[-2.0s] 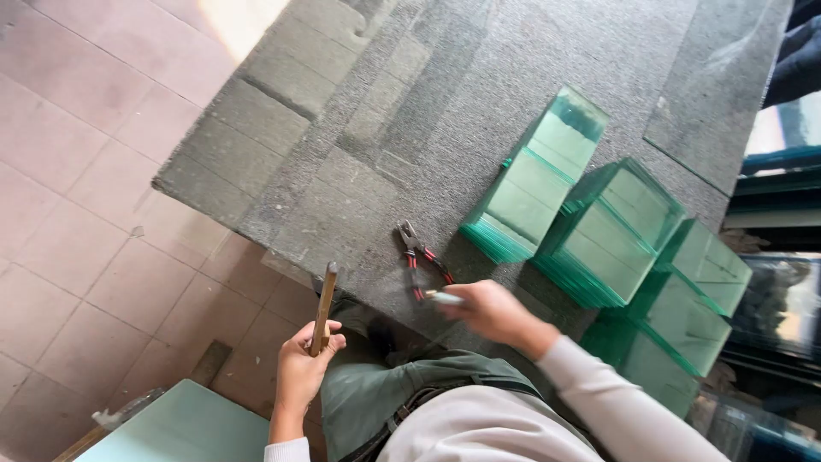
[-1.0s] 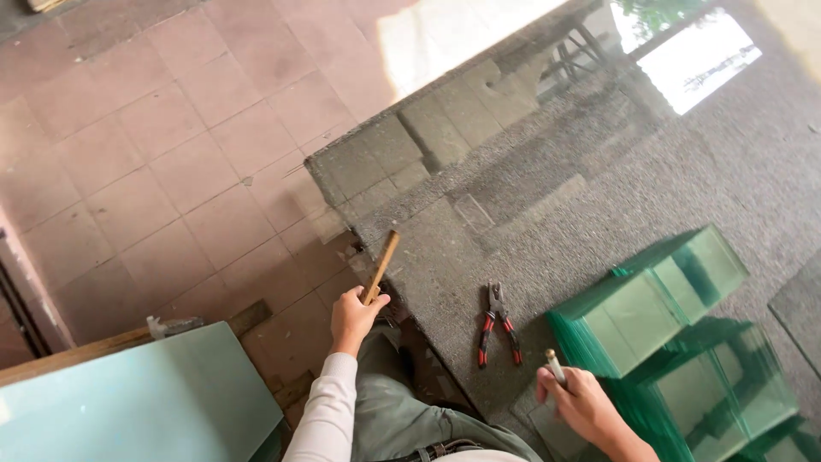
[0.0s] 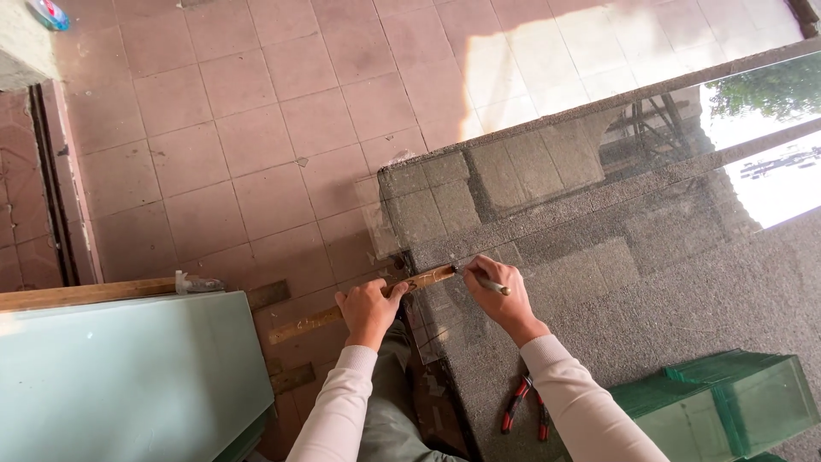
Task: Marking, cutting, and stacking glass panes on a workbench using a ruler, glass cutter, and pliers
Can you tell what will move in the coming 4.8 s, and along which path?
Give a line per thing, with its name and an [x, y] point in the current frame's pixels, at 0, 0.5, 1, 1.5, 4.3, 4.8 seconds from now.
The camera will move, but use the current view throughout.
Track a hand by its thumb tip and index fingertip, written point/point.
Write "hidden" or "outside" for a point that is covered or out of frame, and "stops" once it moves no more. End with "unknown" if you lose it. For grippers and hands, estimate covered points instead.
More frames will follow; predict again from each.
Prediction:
wooden ruler: [363, 303] [364, 309] [386, 393] [406, 310] [422, 330] [391, 334]
pen-style glass cutter: [485, 281] [480, 291] [521, 385] outside [591, 427] [676, 224]
long clear glass strip: [616, 234] [616, 234] [616, 234] [616, 234] [616, 234] [664, 242]
left hand: [407, 284]/[388, 291] [408, 288]/[388, 301] [438, 378]/[410, 395] [418, 340]/[415, 336] [419, 356]/[410, 357] unknown
right hand: [465, 274]/[467, 275] [463, 282]/[469, 286] [503, 374]/[509, 383] outside [594, 454]/[589, 457] [678, 254]/[686, 215]

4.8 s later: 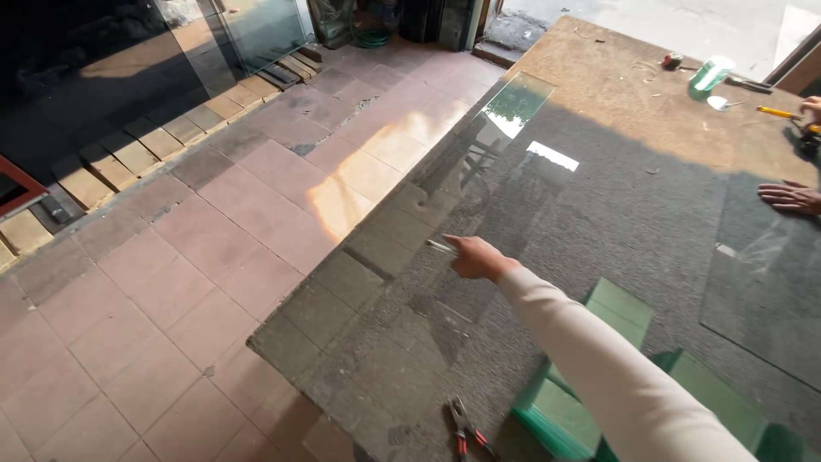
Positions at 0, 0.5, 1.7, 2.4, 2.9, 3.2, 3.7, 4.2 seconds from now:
wooden ruler: outside outside outside outside outside [318, 446] outside outside
pen-style glass cutter: [443, 248] [480, 254] [340, 384] [374, 423] outside outside outside outside
long clear glass strip: [468, 257] [469, 279] [458, 286] stops
small clear glass pane: hidden hidden hidden hidden hidden [331, 459] outside outside
right hand: [456, 265]/[445, 238] [495, 272]/[490, 265] [322, 393]/[328, 391] [357, 421]/[361, 428] outside outside outside outside

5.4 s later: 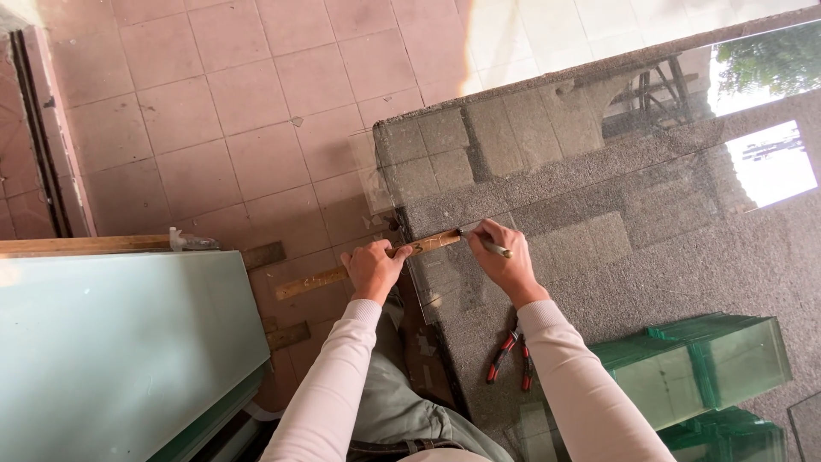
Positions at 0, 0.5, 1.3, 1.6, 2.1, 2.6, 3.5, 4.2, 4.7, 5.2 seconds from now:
wooden ruler: [368, 263] [383, 311] [399, 273] [367, 340] [412, 319] [375, 269] [370, 259] [416, 333] [382, 295] [348, 303]
pen-style glass cutter: [489, 244] [505, 307] [539, 422] [489, 411] outside [591, 379] [484, 247] [541, 379] [551, 432] [500, 420]
small clear glass pane: hidden hidden [409, 292] [414, 362] [555, 451] [567, 455] hidden hidden hidden hidden
small clear glass pane: hidden hidden hidden hidden hidden hidden hidden hidden [396, 293] [367, 318]
left hand: [410, 247]/[392, 261] [432, 295]/[407, 298] [407, 299]/[402, 296] [381, 361]/[379, 362] [408, 322]/[397, 334] [417, 249]/[400, 262] [412, 240]/[392, 252] [442, 345]/[416, 339] [396, 313]/[395, 308] [360, 321]/[361, 325]
right hand: [471, 239]/[473, 241] [485, 296]/[491, 299] [532, 425]/[513, 427] [466, 422]/[466, 398] outside [560, 360]/[546, 369] [468, 240]/[474, 240] [527, 366]/[526, 375] [545, 437]/[524, 436] [496, 428]/[476, 421]

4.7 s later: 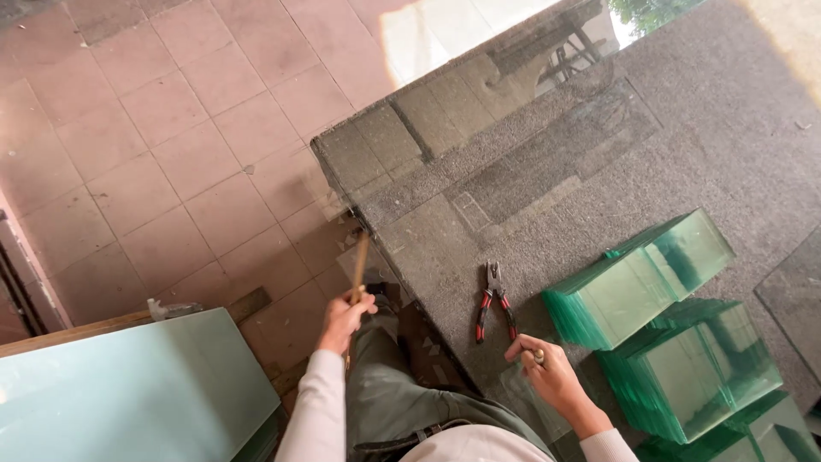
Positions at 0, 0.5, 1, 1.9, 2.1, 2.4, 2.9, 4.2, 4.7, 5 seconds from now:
wooden ruler: [355, 285] [327, 301] [381, 331] [397, 251] [378, 249] [290, 248] hidden [367, 252] [382, 252] [337, 278]
pen-style glass cutter: [532, 353] [483, 354] [485, 337] [582, 359] [551, 312] [538, 189] [746, 76] [621, 206] [495, 178] [439, 176]
long clear glass strip: [526, 182] [526, 182] [526, 182] [526, 182] [526, 182] [416, 214] outside [508, 186] stops
small clear glass pane: [366, 276] [346, 308] [430, 336] [568, 375] [584, 398] hidden hidden hidden hidden hidden
left hand: [373, 297]/[372, 294] [342, 315]/[344, 319] [404, 338]/[401, 349] [410, 274]/[405, 275] [395, 271]/[390, 271] [300, 178]/[292, 176] unknown
right hand: [528, 359]/[511, 365] [481, 363]/[463, 362] [461, 346]/[460, 351] [573, 364]/[576, 383] [545, 320]/[545, 310] [513, 205]/[519, 138] [694, 79]/[677, 82] [623, 185]/[610, 194] [489, 162]/[476, 171] [425, 179]/[425, 174]

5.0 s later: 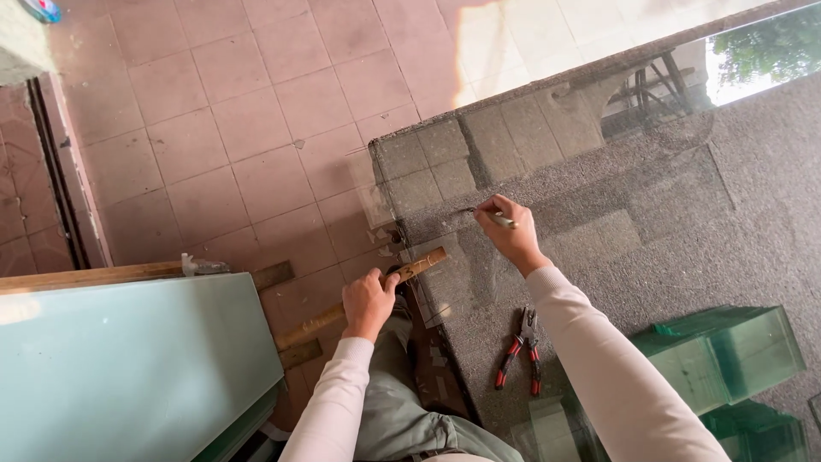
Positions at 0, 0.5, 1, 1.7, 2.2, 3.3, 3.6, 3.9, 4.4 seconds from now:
wooden ruler: [366, 295] [365, 267] [365, 268] [378, 305] [395, 345] [438, 373] [367, 335] [372, 283] [370, 267]
pen-style glass cutter: [494, 217] [495, 232] [485, 239] [492, 294] [532, 382] [582, 441] [605, 460] [622, 426] [480, 227]
small clear glass pane: hidden hidden hidden hidden hidden [539, 443] [569, 447] [578, 456] hidden
left hand: [399, 275]/[383, 286] [406, 249]/[389, 263] [408, 249]/[390, 264] [426, 283]/[405, 301] [435, 339]/[409, 331] [439, 396]/[418, 392] [391, 315]/[376, 332] [405, 263]/[392, 279] [404, 252]/[392, 261]
right hand: [478, 216]/[479, 211] [477, 225]/[473, 227] [466, 231]/[463, 232] [475, 278]/[476, 284] [514, 367]/[516, 376] [572, 455]/outside outside [591, 410]/[579, 420] [465, 225]/[470, 226]

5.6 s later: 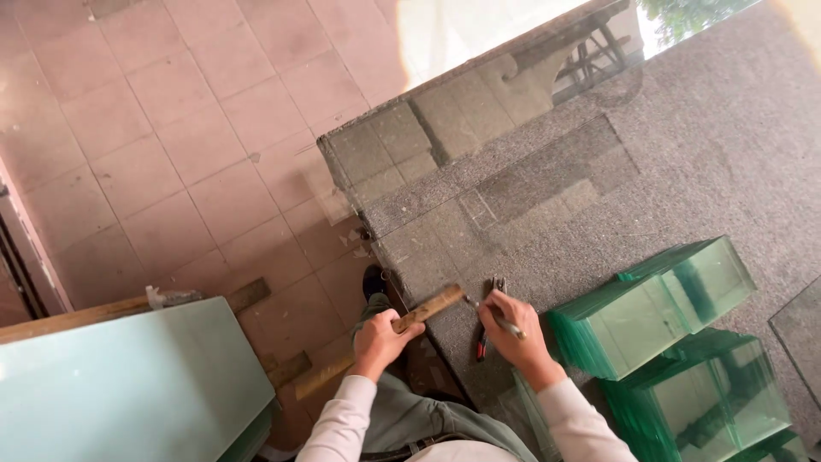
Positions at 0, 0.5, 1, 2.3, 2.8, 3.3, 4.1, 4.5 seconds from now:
wooden ruler: [380, 341] [346, 304] [430, 345] [355, 267] [332, 274] [333, 276] [382, 352] [378, 272]
pen-style glass cutter: [500, 320] [532, 402] [539, 387] [520, 264] [446, 220] [433, 230] [495, 321] [532, 392]
small clear glass pane: hidden [351, 276] [492, 388] hidden hidden hidden hidden hidden
left hand: [421, 321]/[398, 331] [366, 310]/[360, 304] [438, 373]/[436, 374] [357, 273]/[351, 291] [362, 249]/[352, 259] [366, 251]/[356, 263] [422, 332]/[402, 343] [388, 294]/[382, 289]
right hand: [484, 312]/[490, 317] [529, 402]/[510, 400] [528, 401]/[523, 401] [504, 245]/[490, 260] [429, 217]/[429, 217] [418, 231]/[421, 229] [477, 315]/[479, 316] [523, 387]/[503, 386]

